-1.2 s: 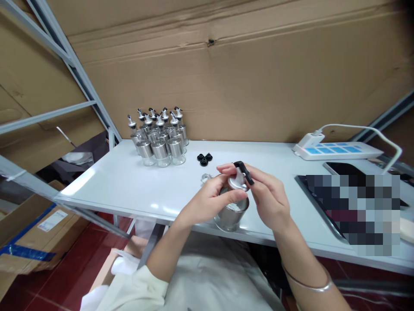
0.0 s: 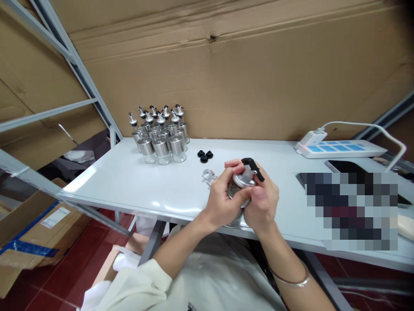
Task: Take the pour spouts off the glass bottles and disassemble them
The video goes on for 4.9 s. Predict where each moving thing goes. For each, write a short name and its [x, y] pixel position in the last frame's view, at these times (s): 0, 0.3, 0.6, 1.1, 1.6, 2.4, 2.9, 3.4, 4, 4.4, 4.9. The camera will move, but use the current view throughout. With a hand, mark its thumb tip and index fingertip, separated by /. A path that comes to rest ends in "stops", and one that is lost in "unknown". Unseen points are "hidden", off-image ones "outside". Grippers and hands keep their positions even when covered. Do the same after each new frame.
glass bottle with steel sleeve: [235, 207] [235, 207] [235, 207] [236, 207] [237, 205] [180, 183] [137, 161] [135, 150] [134, 147] stops
silver pour spout body: [245, 178] [245, 177] [247, 178] [247, 178] [255, 167] [286, 170] [291, 187] [280, 189] stops
black spout lever: [257, 172] [261, 174] [264, 177] [266, 182] [268, 153] [294, 161] [290, 171] [287, 180] stops
small black spout cap: [246, 161] [249, 164] [253, 168] [257, 172] [261, 149] [289, 158] [285, 168] [282, 178] stops
black rubber stopper: hidden hidden hidden hidden [247, 176] [279, 176] [286, 192] [275, 196] stops
left hand: [253, 185]/[246, 174] [254, 185]/[249, 176] [254, 185]/[249, 175] [253, 185]/[248, 180] [261, 185]/[252, 172] [179, 157]/[178, 156] [127, 140]/[129, 140] [124, 129]/[127, 129] [140, 137]/[125, 123] [170, 148]/[163, 132] [183, 158]/[190, 149]
right hand: [252, 183]/[232, 175] [245, 181]/[234, 172] [246, 182]/[238, 172] [247, 183]/[241, 173] [263, 162]/[246, 166] [291, 165]/[284, 169] [297, 183]/[287, 184] [285, 185]/[275, 187] stops

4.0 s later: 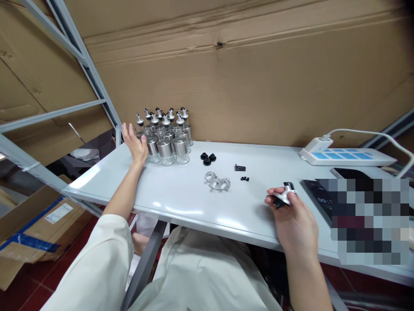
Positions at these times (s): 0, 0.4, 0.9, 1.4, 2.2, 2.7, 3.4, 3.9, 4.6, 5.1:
silver pour spout body: [284, 195] [284, 196] [283, 195] [265, 195] [246, 201] [234, 204] [226, 204] [229, 201] stops
black spout lever: [291, 186] [290, 186] [290, 186] [271, 186] [235, 195] [234, 196] [231, 197] [234, 199] [236, 196] [234, 192]
small black spout cap: [286, 183] [285, 184] [285, 184] [265, 183] hidden hidden [225, 191] [231, 193] hidden hidden
black rubber stopper: [279, 202] [278, 203] [277, 202] [262, 202] [245, 210] [234, 215] hidden hidden hidden hidden
left hand: [145, 137]/[132, 123] [173, 150]/[168, 133] [186, 159]/[193, 151] [211, 181]/[219, 172] [234, 201]/[227, 194] [237, 192]/[228, 201] [232, 224]/[223, 220] [237, 221]/[222, 216] [242, 222]/[223, 211] [243, 224]/[229, 218]
right hand: [288, 190]/[280, 193] [287, 191]/[279, 192] [287, 191]/[278, 193] [268, 191]/[259, 191] [234, 196]/[226, 197] [237, 199]/[230, 203] [230, 201]/[224, 187] [228, 202]/[225, 193] [234, 195]/[227, 193] [241, 189]/[229, 195]

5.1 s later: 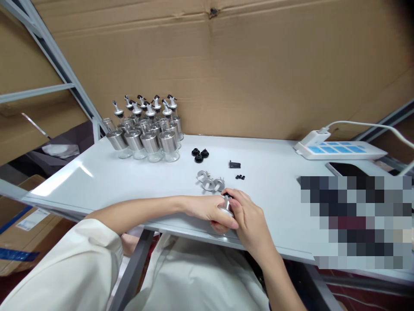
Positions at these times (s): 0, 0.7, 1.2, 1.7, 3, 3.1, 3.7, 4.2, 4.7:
black spout lever: [229, 197] [238, 161] [238, 170] [236, 169] [232, 169] [232, 169] [234, 170] [238, 172] [238, 172]
small black spout cap: hidden [227, 198] [225, 198] [224, 197] [226, 192] [226, 192] [224, 188] [228, 196] [225, 195]
left hand: [241, 238]/[224, 229] [248, 249]/[234, 229] [249, 249]/[234, 228] [249, 247]/[233, 227] [254, 233]/[234, 222] [255, 233]/[234, 222] [251, 228]/[231, 214] [250, 237]/[236, 228] [250, 239]/[247, 237]
right hand: [238, 195]/[224, 199] [247, 162]/[244, 165] [242, 164]/[239, 161] [238, 170]/[235, 166] [236, 168]/[232, 170] [236, 168]/[232, 170] [226, 194]/[223, 192] [229, 200]/[227, 200] [219, 197]/[228, 202]

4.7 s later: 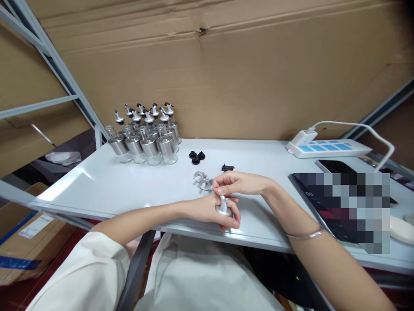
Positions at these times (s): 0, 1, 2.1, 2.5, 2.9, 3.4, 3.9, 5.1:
silver pour spout body: [223, 206] [224, 208] [220, 171] [215, 171] [217, 170] [214, 164] [210, 163] [209, 162]
small black spout cap: [218, 192] [243, 177] hidden hidden hidden hidden hidden hidden
black rubber stopper: hidden hidden [214, 172] [210, 169] [213, 168] [210, 165] [206, 164] [204, 162]
left hand: [242, 231]/[239, 230] [242, 232]/[236, 221] [219, 180]/[211, 169] [211, 171]/[207, 169] [211, 171]/[211, 166] [209, 159]/[205, 167] [209, 158]/[203, 168] [204, 155]/[200, 165]
right hand: [212, 194]/[221, 198] [245, 178]/[242, 178] [216, 164]/[231, 175] [216, 172]/[222, 184] [215, 171]/[222, 180] [216, 166]/[220, 175] [215, 164]/[214, 169] [212, 165]/[211, 169]

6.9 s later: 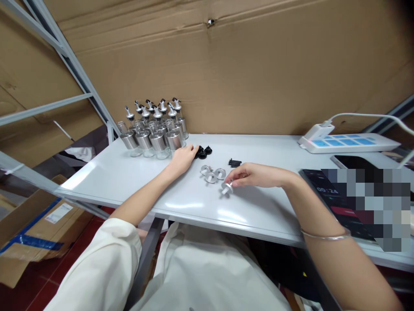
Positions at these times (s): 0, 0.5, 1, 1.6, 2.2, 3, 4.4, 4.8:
silver pour spout body: [226, 187] [223, 186] [220, 183] [217, 183] stops
glass bottle with steel sleeve and spout: [160, 128] [160, 128] [160, 128] [160, 128] [160, 128] [160, 128] [149, 147] [154, 147]
glass bottle with steel sleeve and spout: [174, 127] [174, 127] [174, 127] [174, 127] [174, 127] [174, 124] [165, 147] [171, 146]
left hand: [191, 154]/[198, 148] [214, 172]/[215, 152] [220, 190]/[221, 171] [217, 179]/[215, 170] [191, 141]/[194, 138] [161, 117]/[158, 110] [140, 118]/[141, 116] [150, 118]/[147, 116]
right hand: [229, 186]/[227, 186] [231, 184]/[221, 167] [226, 182]/[215, 173] [223, 182]/[213, 168] [225, 169]/[218, 161] [180, 117]/[171, 108] [161, 130]/[156, 127] [166, 132]/[163, 129]

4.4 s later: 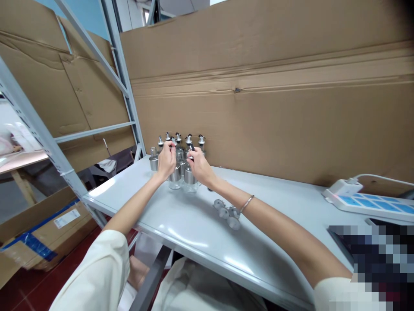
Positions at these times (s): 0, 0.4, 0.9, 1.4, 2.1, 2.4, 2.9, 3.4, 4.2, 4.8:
glass bottle with steel sleeve and spout: [161, 153] [161, 153] [162, 153] [150, 146] [152, 166] hidden hidden hidden [154, 163] [157, 162]
glass bottle with steel sleeve and spout: [175, 156] [175, 156] [175, 156] [175, 156] [175, 156] [175, 156] [171, 152] [160, 153] [168, 167] [168, 168]
left hand: [173, 148]/[174, 146] [180, 148]/[177, 146] [163, 141]/[158, 133] [139, 125]/[140, 122] [151, 141]/[151, 141] [166, 137]/[163, 134] [174, 130]/[174, 129] [147, 117]/[147, 115] [169, 147]/[165, 140] [169, 159]/[151, 147]
right hand: [188, 160]/[184, 157] [190, 162]/[189, 158] [190, 163]/[193, 150] [197, 160]/[200, 148] [198, 165]/[198, 154] [198, 166]/[198, 156] [198, 174]/[195, 163] [195, 182]/[193, 162] unknown

